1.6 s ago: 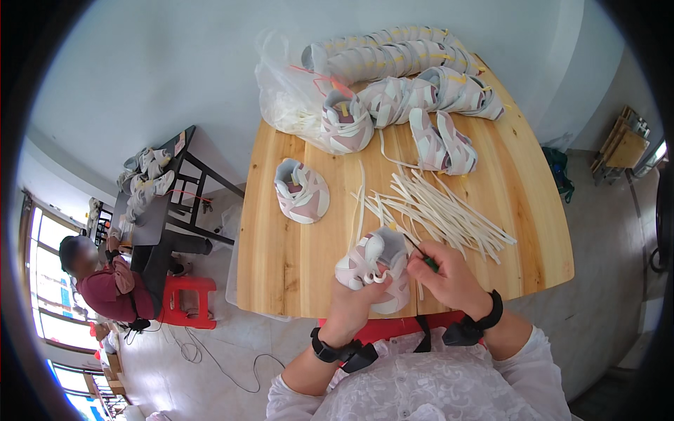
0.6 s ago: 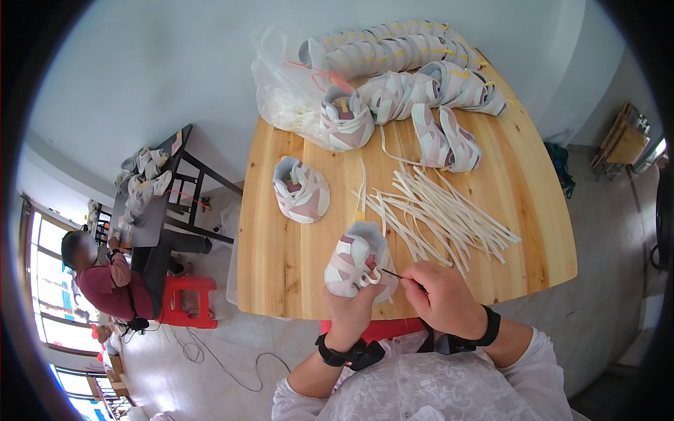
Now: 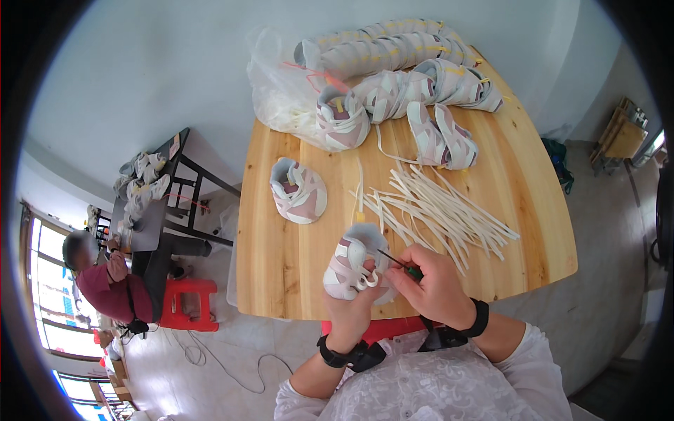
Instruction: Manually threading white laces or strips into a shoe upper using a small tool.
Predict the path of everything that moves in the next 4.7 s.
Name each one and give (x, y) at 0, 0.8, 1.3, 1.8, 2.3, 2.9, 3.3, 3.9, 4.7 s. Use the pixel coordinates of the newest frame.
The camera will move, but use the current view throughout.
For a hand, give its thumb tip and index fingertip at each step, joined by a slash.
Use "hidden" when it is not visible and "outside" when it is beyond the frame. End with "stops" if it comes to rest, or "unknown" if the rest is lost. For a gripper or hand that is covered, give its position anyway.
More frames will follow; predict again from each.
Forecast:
white and pink shoe upper: (358, 263) (368, 270) (369, 271) (355, 262) (354, 263) (350, 263) (351, 263) (367, 248) (374, 246)
green-handled lacing tool: (403, 265) (408, 264) (410, 264) (401, 281) (397, 279) (397, 279) (398, 278) (395, 268) (398, 260)
left hand: (375, 278)/(360, 256) (384, 285)/(374, 263) (389, 286)/(377, 262) (370, 274)/(355, 252) (374, 281)/(361, 257) (374, 280)/(358, 258) (373, 280)/(361, 260) (380, 273)/(377, 253) (386, 266)/(382, 247)
right hand: (392, 273)/(400, 267) (397, 277)/(406, 272) (399, 281)/(408, 274) (403, 286)/(406, 284) (401, 284)/(406, 282) (400, 284)/(405, 283) (400, 284)/(406, 281) (397, 271)/(398, 270) (394, 264)/(395, 260)

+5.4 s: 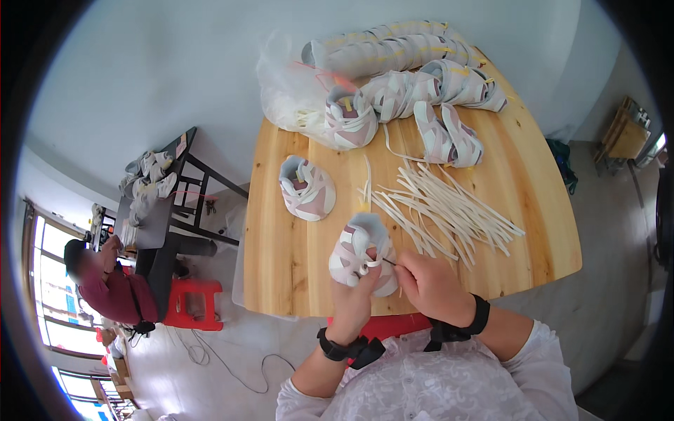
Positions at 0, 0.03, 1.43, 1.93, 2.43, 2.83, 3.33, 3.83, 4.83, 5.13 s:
white and pink shoe upper: (362, 253) (362, 253) (369, 254) (377, 258) (377, 269) (377, 264) (382, 268) (381, 269) (383, 264) (381, 260)
green-handled lacing tool: (396, 265) (395, 265) hidden (431, 254) (411, 254) (409, 253) (426, 248) (432, 248) (424, 256) (423, 257)
left hand: (373, 266)/(365, 246) (372, 266)/(363, 246) (393, 270)/(381, 254) (385, 276)/(382, 263) (392, 289)/(388, 269) (401, 287)/(393, 263) (382, 286)/(379, 262) (383, 281)/(382, 267) stops
right hand: (399, 270)/(403, 269) (400, 272)/(404, 270) (401, 272)/(404, 270) (416, 256)/(416, 240) (399, 273)/(402, 260) (401, 261)/(402, 252) (410, 273)/(412, 252) (408, 266)/(416, 244) (409, 262)/(407, 246) (403, 264)/(407, 252)

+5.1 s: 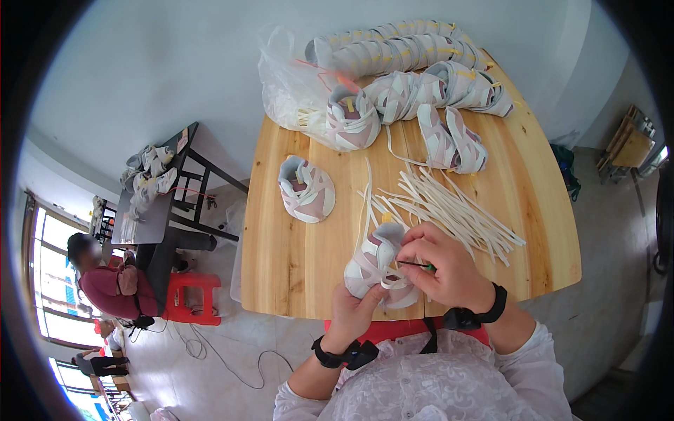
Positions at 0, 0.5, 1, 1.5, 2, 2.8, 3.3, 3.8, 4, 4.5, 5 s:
white and pink shoe upper: (379, 265) (374, 264) (376, 265) (382, 272) (379, 272) (374, 265) (373, 263) (367, 269) (364, 269) (366, 264) (367, 262)
green-handled lacing tool: (422, 265) (416, 264) (409, 274) (415, 267) (417, 275) (403, 279) (408, 288) (380, 303) (379, 303) (409, 287) (401, 295)
left hand: (385, 287)/(384, 273) (385, 285)/(382, 270) (383, 288)/(381, 264) (389, 286)/(384, 261) (370, 284)/(364, 257) (368, 278)/(373, 256) (372, 278)/(370, 257) (349, 308)/(352, 263) (346, 308)/(352, 262) (351, 286)/(354, 251) (364, 288)/(358, 254)
right hand: (401, 272)/(406, 259) (398, 277)/(400, 269) (396, 282)/(396, 272) (408, 271)/(413, 265) (403, 291)/(411, 273) (393, 286)/(397, 277) (396, 291)/(398, 285) (380, 317)/(373, 302) (381, 316)/(369, 305) (408, 283)/(397, 273) (392, 290)/(393, 282)

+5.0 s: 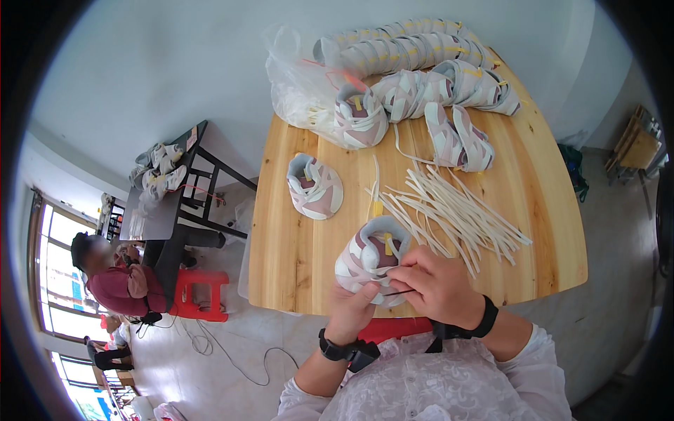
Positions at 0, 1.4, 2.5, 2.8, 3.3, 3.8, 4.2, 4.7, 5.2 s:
green-handled lacing tool: (406, 292) (410, 277) (407, 296) (404, 304) (403, 308) (407, 291) (409, 294) (430, 272) (426, 267)
left hand: (370, 284)/(365, 251) (365, 279)/(364, 249) (404, 291)/(388, 265) (403, 291)/(384, 266) (402, 287)/(381, 260) (384, 281)/(389, 264) (377, 279)/(377, 254) (372, 297)/(363, 260) (389, 304)/(378, 261)
right hand: (397, 287)/(398, 279) (410, 272)/(399, 259) (405, 284)/(404, 279) (405, 291)/(404, 285) (402, 293)/(402, 290) (393, 281)/(400, 275) (393, 290)/(398, 273) (419, 279)/(417, 263) (413, 277)/(412, 266)

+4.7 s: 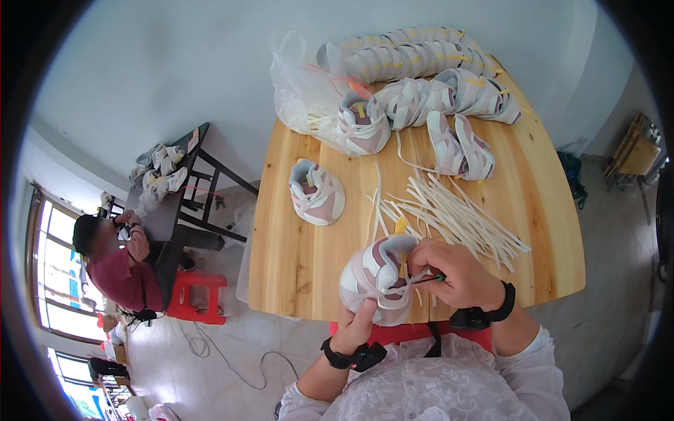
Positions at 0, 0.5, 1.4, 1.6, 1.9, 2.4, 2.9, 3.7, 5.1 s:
white and pink shoe upper: (379, 278) (379, 277) (391, 277) (391, 279) (391, 278) (393, 287) (389, 280) (390, 272) (376, 274)
green-handled lacing tool: (430, 279) (426, 274) (419, 280) (419, 282) (413, 278) (413, 289) (415, 279) (411, 295) (422, 301)
left hand: (372, 303)/(364, 266) (389, 310)/(379, 268) (391, 299)/(393, 284) (402, 307)/(400, 288) (406, 306)/(404, 288) (401, 311)/(403, 293) (408, 304)/(405, 287) (388, 301)/(386, 277) (383, 299)/(380, 278)
right hand: (419, 286)/(417, 270) (413, 283)/(412, 273) (414, 288)/(408, 279) (412, 289)/(406, 281) (413, 284)/(406, 271) (414, 298)/(409, 289) (410, 283)/(411, 271) (400, 296)/(407, 285) (399, 307)/(395, 287)

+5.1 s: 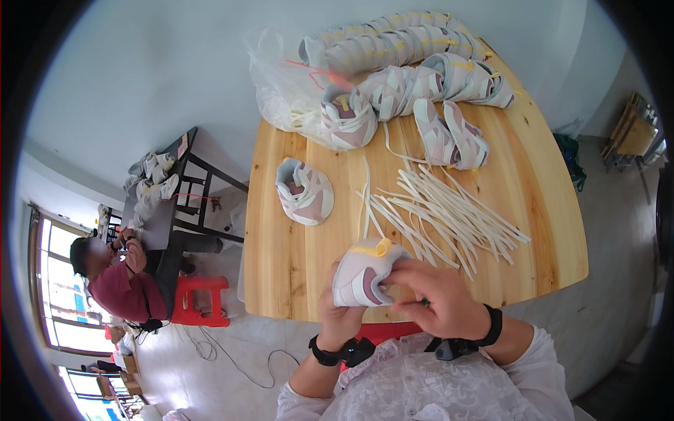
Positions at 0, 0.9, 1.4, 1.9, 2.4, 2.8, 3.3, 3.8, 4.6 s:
white and pink shoe upper: (369, 274) (382, 288) (390, 283) (390, 285) (378, 284) (381, 283) (377, 287) (385, 291) (371, 296)
green-handled lacing tool: (417, 301) (429, 326) (422, 313) (421, 317) (422, 299) (432, 290) (454, 280) (419, 290) (444, 275)
left hand: (378, 297)/(374, 276) (348, 324)/(362, 307) (402, 322)/(398, 281) (396, 323)/(396, 273) (383, 326)/(385, 266) (392, 312)/(395, 267) (380, 277)/(374, 253) (383, 282)/(371, 266) (368, 298)/(335, 300)
right hand: (394, 307)/(388, 287) (417, 301)/(411, 294) (421, 295)/(415, 288) (417, 301)/(412, 292) (412, 299)/(396, 292) (415, 306)/(401, 290) (420, 290)/(422, 275) (410, 290)/(402, 283) (416, 277)/(415, 265)

